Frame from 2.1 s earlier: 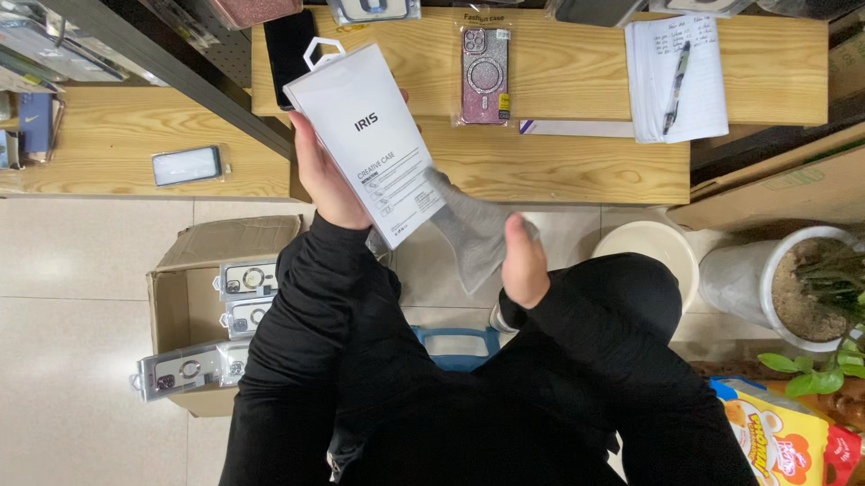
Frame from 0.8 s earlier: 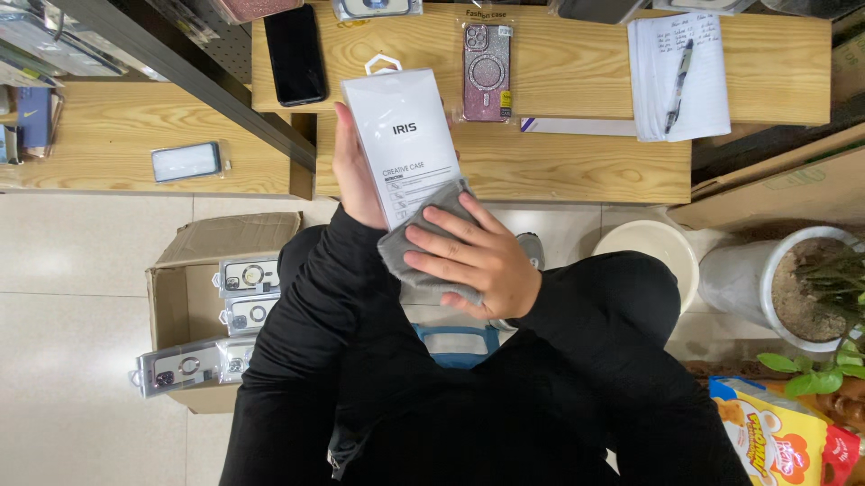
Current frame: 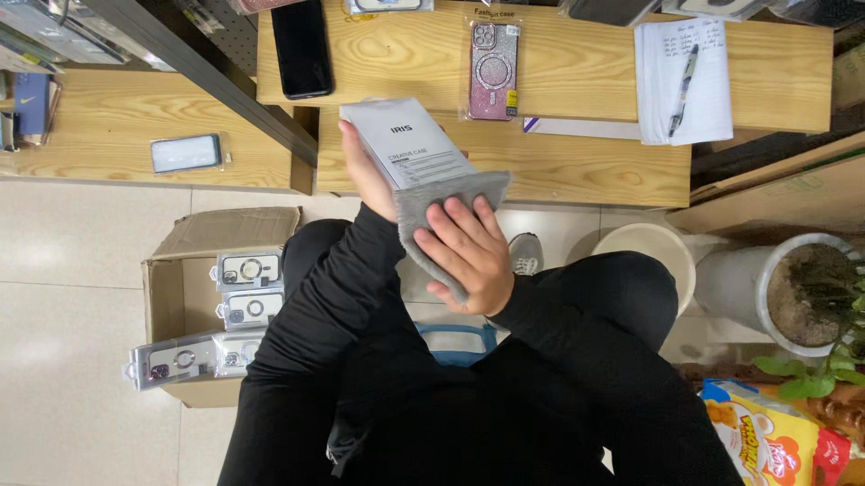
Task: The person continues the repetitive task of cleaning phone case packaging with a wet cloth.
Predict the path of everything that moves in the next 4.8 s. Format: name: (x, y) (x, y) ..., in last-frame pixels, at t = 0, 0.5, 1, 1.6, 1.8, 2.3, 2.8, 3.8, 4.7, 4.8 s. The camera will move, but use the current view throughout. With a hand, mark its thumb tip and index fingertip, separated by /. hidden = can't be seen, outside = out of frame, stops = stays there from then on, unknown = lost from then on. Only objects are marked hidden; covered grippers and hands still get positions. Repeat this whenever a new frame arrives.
white and clear IRIS phone case package: (412, 154) (387, 154) (377, 143) (470, 201) (473, 204) (386, 129) (547, 224) (474, 258) (432, 168) (419, 171)
gray cleaning cloth: (443, 223) (483, 211) (469, 237) (551, 171) (512, 152) (476, 213) (483, 207) (520, 238) (451, 218) (437, 235)
white plastic hang tab: (347, 75) (344, 92) (268, 116) (460, 118) (462, 116) (341, 41) (497, 162) (503, 190) (415, 93) (391, 83)
left hand: (358, 132)/(389, 101) (314, 121)/(383, 102) (310, 192)/(305, 115) (424, 189)/(457, 138) (421, 182)/(473, 132) (325, 120)/(366, 59) (477, 196)/(475, 122) (489, 258)/(523, 176) (361, 130)/(415, 90) (340, 117)/(401, 89)
right hand: (432, 298)/(415, 240) (510, 224)/(482, 191) (513, 216)/(473, 198) (589, 193)/(540, 108) (524, 214)/(499, 154) (512, 189)/(524, 199) (514, 231)/(505, 205) (569, 174)/(517, 208) (435, 306)/(404, 250) (431, 324)/(397, 274)

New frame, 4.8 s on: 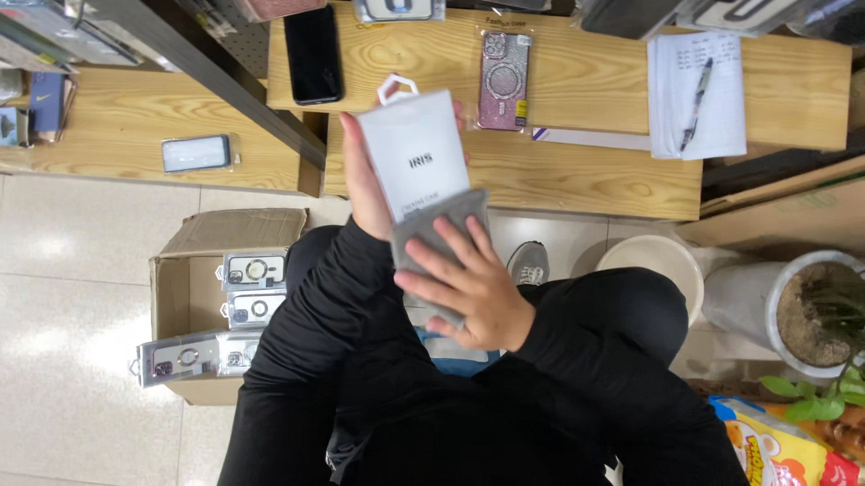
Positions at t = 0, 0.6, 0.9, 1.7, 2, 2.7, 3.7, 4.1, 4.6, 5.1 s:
white and clear IRIS phone case package: (423, 178) (490, 184) (483, 172) (501, 200) (495, 211) (408, 140) (446, 162) (460, 163) (467, 167) (479, 173)
gray cleaning cloth: (439, 243) (540, 202) (525, 222) (570, 193) (554, 162) (445, 244) (598, 103) stops
white plastic hang tab: (396, 89) (510, 181) (500, 171) (518, 112) (513, 123) (386, 36) (482, 108) (512, 130) (521, 135) (523, 151)
left hand: (344, 123)/(406, 95) (522, 252)/(487, 135) (522, 230)/(472, 125) (466, 173)/(450, 115) (468, 186)/(513, 187) (342, 115)/(437, 86) (454, 191)/(439, 106) (512, 200)/(474, 135) (500, 189)/(483, 139) (501, 213)/(492, 139)
right hand: (431, 333)/(398, 281) (598, 198)/(539, 144) (568, 217)/(522, 168) (598, 208)/(581, 157) (553, 245)/(539, 159) (461, 318)/(414, 274) (620, 106)/(674, 117) (498, 180)/(510, 152) (522, 170)/(509, 160) (559, 170)/(542, 168)

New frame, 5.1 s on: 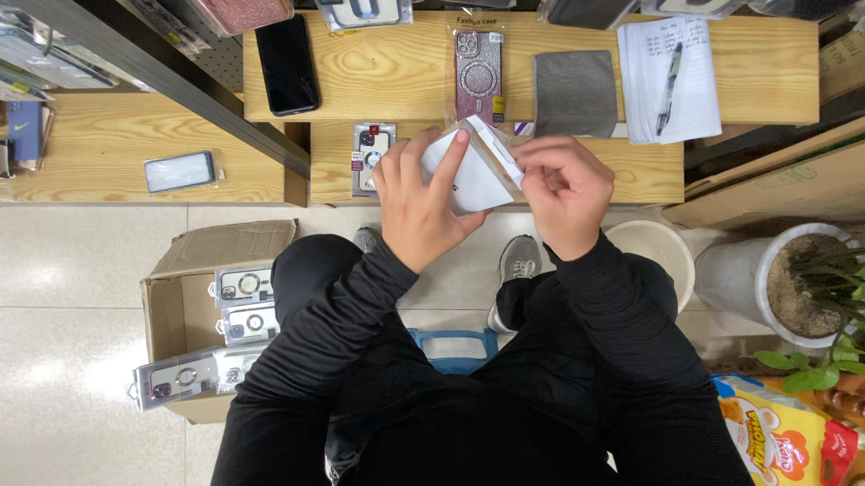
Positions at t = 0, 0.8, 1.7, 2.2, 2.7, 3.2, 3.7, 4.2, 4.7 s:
white and clear IRIS phone case package: (457, 173) (438, 181) (441, 187) (429, 188) (428, 164) (450, 173) (460, 189) (463, 179) (456, 179)
white plastic hang tab: (497, 149) (489, 171) (523, 207) (474, 201) (453, 229) (443, 264) (486, 175) (489, 154) (520, 141)
left hand: (483, 211)/(465, 139) (487, 194)/(458, 189) (486, 192)/(497, 190) (479, 202)/(452, 218) (495, 212)/(412, 228) (453, 248)/(423, 240) (492, 211)/(459, 160) (496, 226)/(459, 141) (480, 229)/(446, 135)
right hand: (534, 165)/(517, 164) (507, 187)/(507, 198) (513, 188)/(516, 201) (513, 207)/(498, 222) (492, 259)/(491, 259) (469, 301)/(461, 307) (510, 198)/(522, 186) (520, 168)/(514, 159) (546, 150)/(541, 142)

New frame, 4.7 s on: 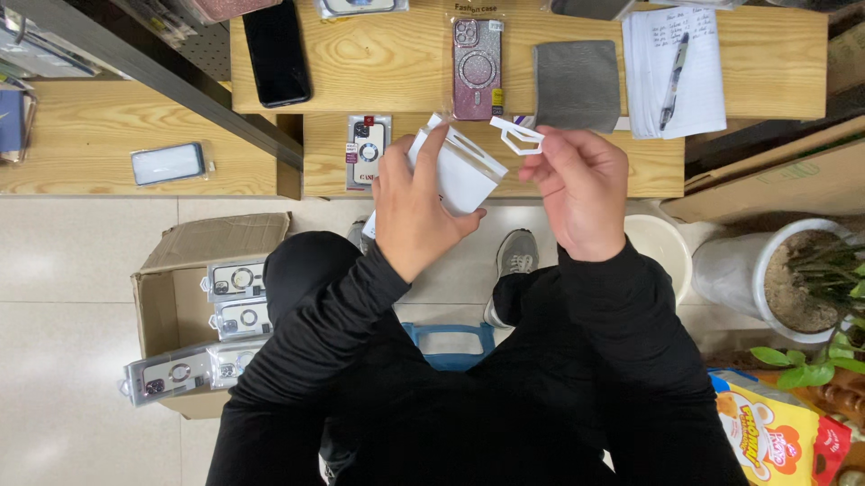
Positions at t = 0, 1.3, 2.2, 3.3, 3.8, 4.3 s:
white and clear IRIS phone case package: (453, 175) (444, 181) (453, 185) (472, 218) (459, 245) (454, 242)
white plastic hang tab: (519, 136) (473, 157) (482, 154) (492, 139) (476, 154) (472, 155)
left hand: (477, 226)/(442, 129) (480, 211)/(448, 129) (483, 218)/(479, 149) (452, 189)/(438, 146) (429, 189)/(494, 177) (423, 205)/(478, 149)
right hand: (546, 146)/(540, 137) (479, 175)/(486, 181) (492, 167)/(499, 156) (500, 174)/(505, 154) (472, 201)/(479, 184) (480, 201)/(477, 192)

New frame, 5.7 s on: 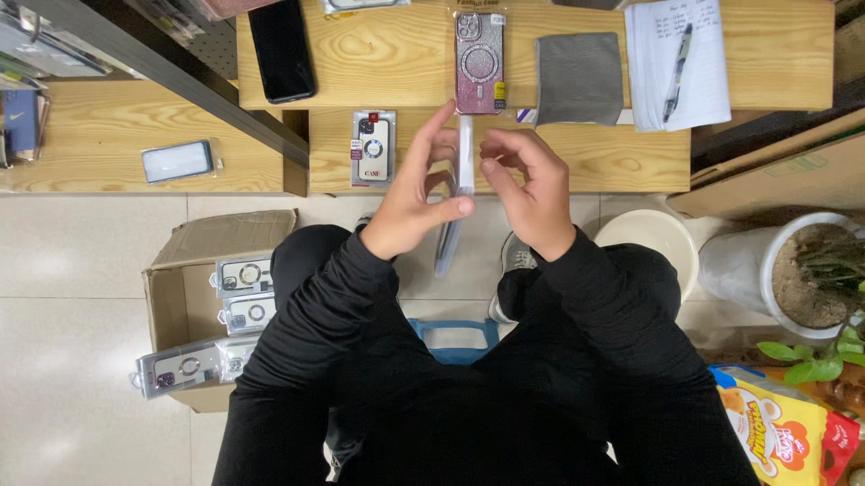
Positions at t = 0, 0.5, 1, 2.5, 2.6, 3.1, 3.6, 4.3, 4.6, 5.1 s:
white and clear IRIS phone case package: (457, 189) (428, 164) (479, 68) (482, 57) stops
gray cleaning cloth: (580, 78) (580, 78) (580, 78) (580, 78) (580, 78) (580, 78) (580, 78) (580, 78) (583, 91) (562, 140)
clear blue-edged phone case package with red label: (373, 149) (373, 149) (366, 151) (514, 160) (514, 140) (511, 127) (510, 143) (428, 177) (416, 174) (435, 185)
white plastic hang tab: (466, 151) (418, 87) hidden hidden outside stops
left hand: (483, 215)/(452, 113) (454, 124)/(372, 90) (433, 213)/(415, 183) (501, 231)/(478, 160) (507, 227)/(471, 147) (501, 170)/(439, 111) (485, 184)/(428, 108) (375, 129)/(456, 107) (357, 129)/(430, 97) (391, 126)/(465, 117)
right hand: (488, 164)/(489, 136) (436, 192)/(442, 154) (499, 67)/(494, 48) (609, 31)/(601, 16) (695, 60)/(684, 42) (509, 171)/(516, 175) (518, 165)/(518, 167) (631, 96)/(636, 99) (580, 100)/(585, 121) (578, 115)/(599, 95)

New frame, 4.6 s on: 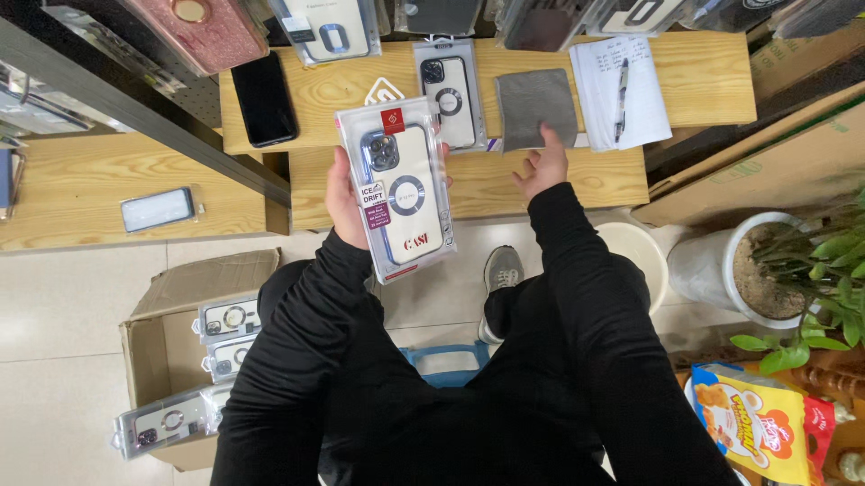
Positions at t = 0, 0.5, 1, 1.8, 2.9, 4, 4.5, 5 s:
gray cleaning cloth: (537, 108) (499, 126) (461, 128) (415, 240) (451, 179) (491, 151) (469, 163) (420, 231)
clear blue-edged phone case package with red label: (400, 189) (420, 200) (448, 226) (382, 155) (442, 231) (435, 208) (449, 246) (407, 186)
left hand: (343, 155)/(406, 124) (373, 152)/(439, 141) (418, 161)/(479, 199) (325, 134)/(380, 99) (409, 156)/(457, 152) (393, 160)/(445, 142) (420, 179)/(470, 170) (334, 143)/(392, 112)
right hand: (539, 123)/(547, 142) (538, 134)/(555, 116) (450, 205)/(454, 130) (418, 311)/(387, 276) (428, 254)/(412, 198) (519, 223)/(486, 161) (444, 250)/(435, 188) (412, 313)/(379, 276)

